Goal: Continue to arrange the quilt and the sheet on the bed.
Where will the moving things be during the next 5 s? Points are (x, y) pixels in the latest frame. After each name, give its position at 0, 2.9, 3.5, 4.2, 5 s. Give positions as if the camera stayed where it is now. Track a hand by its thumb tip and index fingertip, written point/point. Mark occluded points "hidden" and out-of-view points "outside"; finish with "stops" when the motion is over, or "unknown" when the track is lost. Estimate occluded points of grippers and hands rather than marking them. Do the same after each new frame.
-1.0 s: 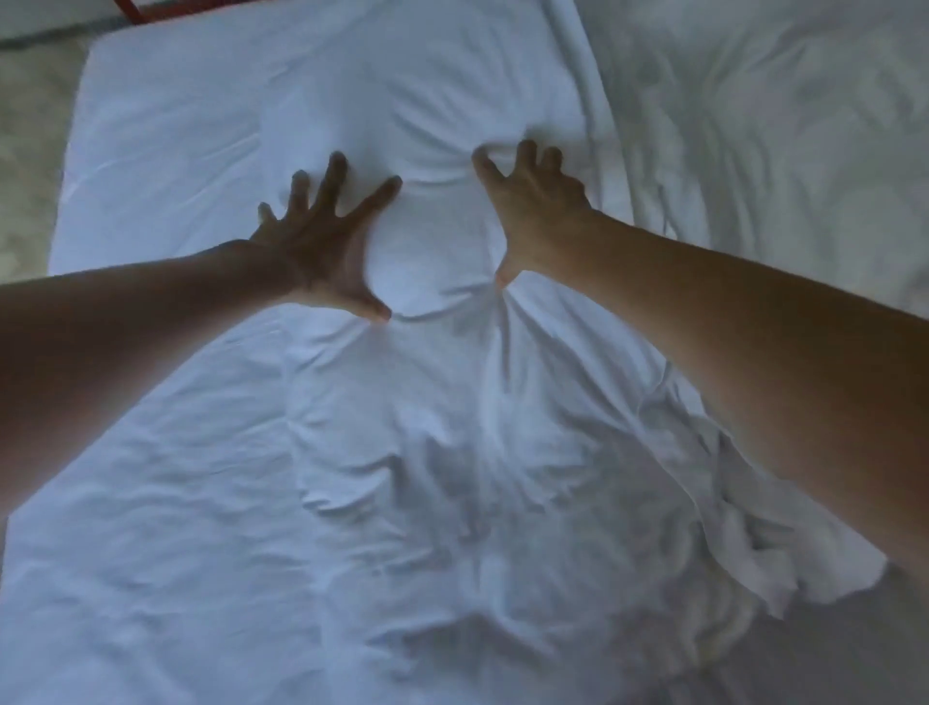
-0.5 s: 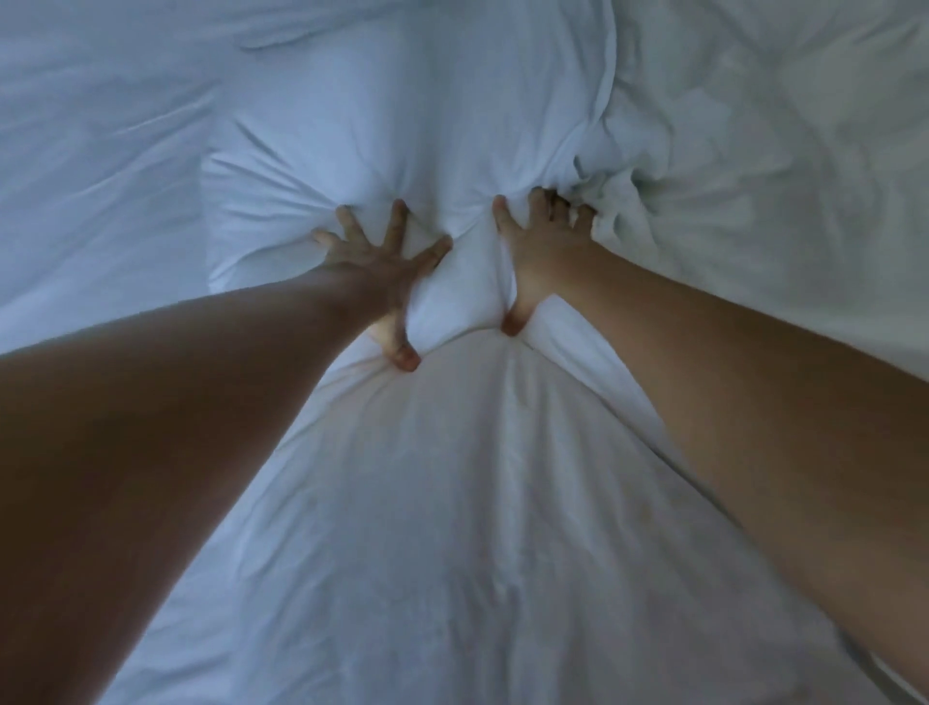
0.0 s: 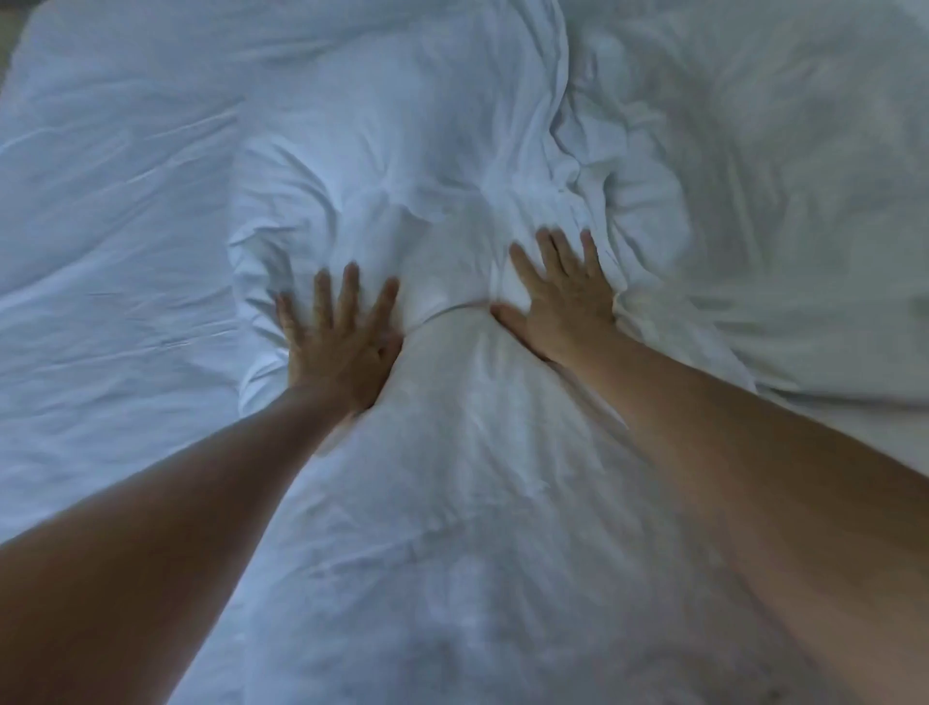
plain white pillow: (457, 378) outside outside outside outside
left hand: (402, 333)/(390, 275) outside outside outside outside/(820, 340)
right hand: (490, 303)/(517, 238) outside outside outside outside

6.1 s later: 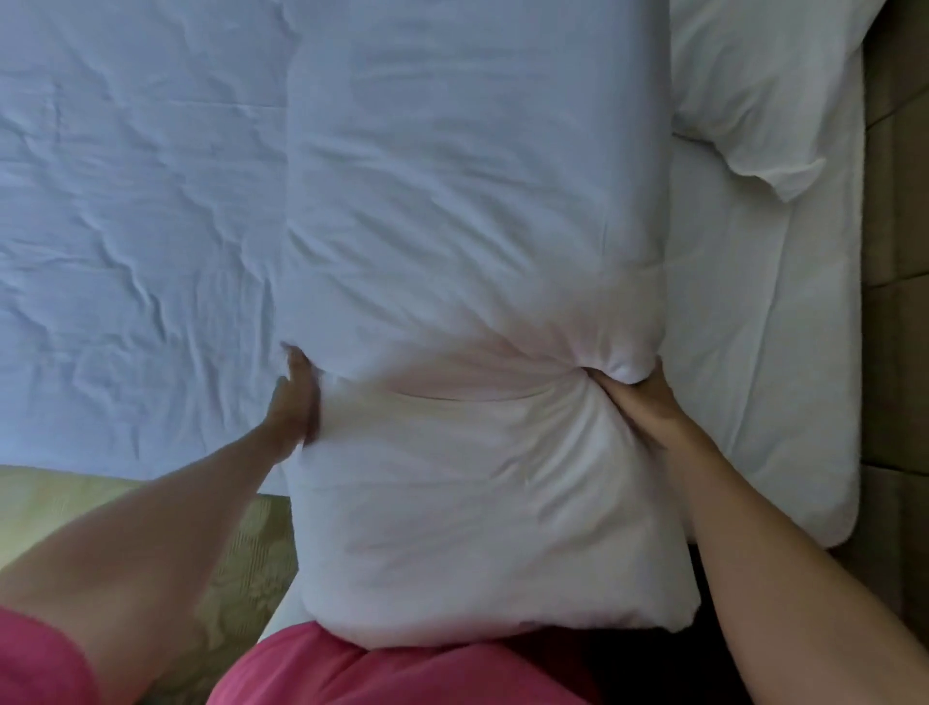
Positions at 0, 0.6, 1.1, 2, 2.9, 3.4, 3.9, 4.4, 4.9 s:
plain white pillow: (479, 305) (481, 287) (479, 311) (512, 304) (828, 400) outside outside outside (852, 249)
left hand: (283, 340)/(323, 379) (471, 288)/(428, 204) (362, 269)/(290, 269) (287, 292)/(301, 351) (592, 297)/(544, 346) (774, 339)/(740, 346) (810, 272)/(812, 287) (810, 89)/(818, 103) (681, 46)/(650, 15)
right hand: (579, 361)/(621, 344) (507, 245)/(611, 190) (552, 272)/(594, 287) (723, 349)/(727, 406) outside outside outside outside (835, 86)/outside

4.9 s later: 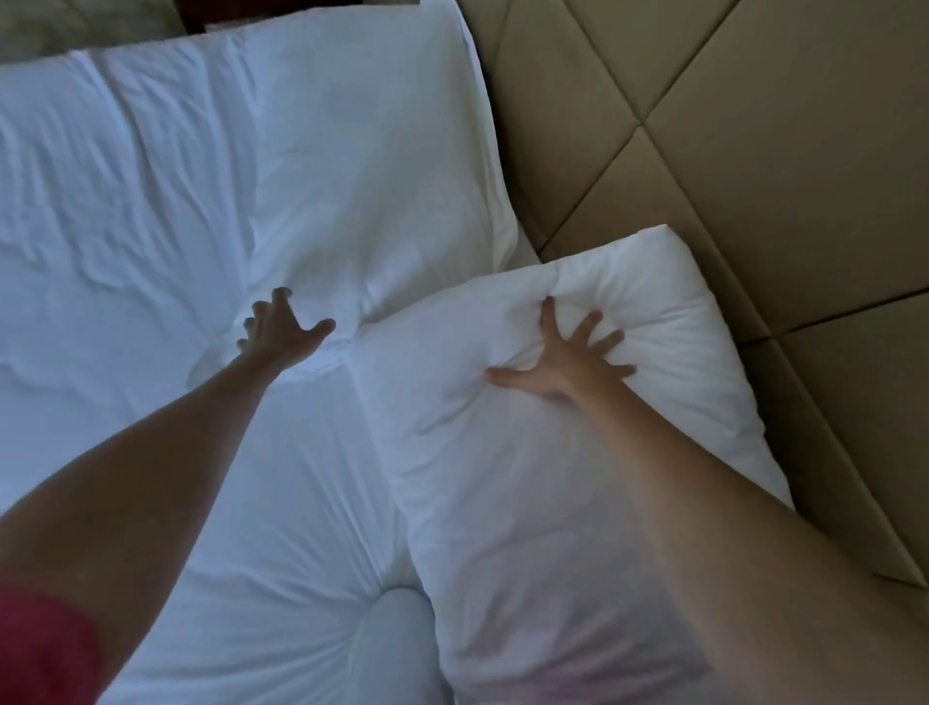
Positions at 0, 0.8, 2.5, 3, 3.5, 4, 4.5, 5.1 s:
plain white pillow: (573, 472) (570, 452) (484, 657) (484, 657) (484, 657) (484, 657) hidden hidden
white pillow with flanged edge: (370, 174) (367, 177) hidden outside outside (828, 667) outside outside
left hand: (333, 325)/(288, 298) (297, 259)/(286, 278) unknown

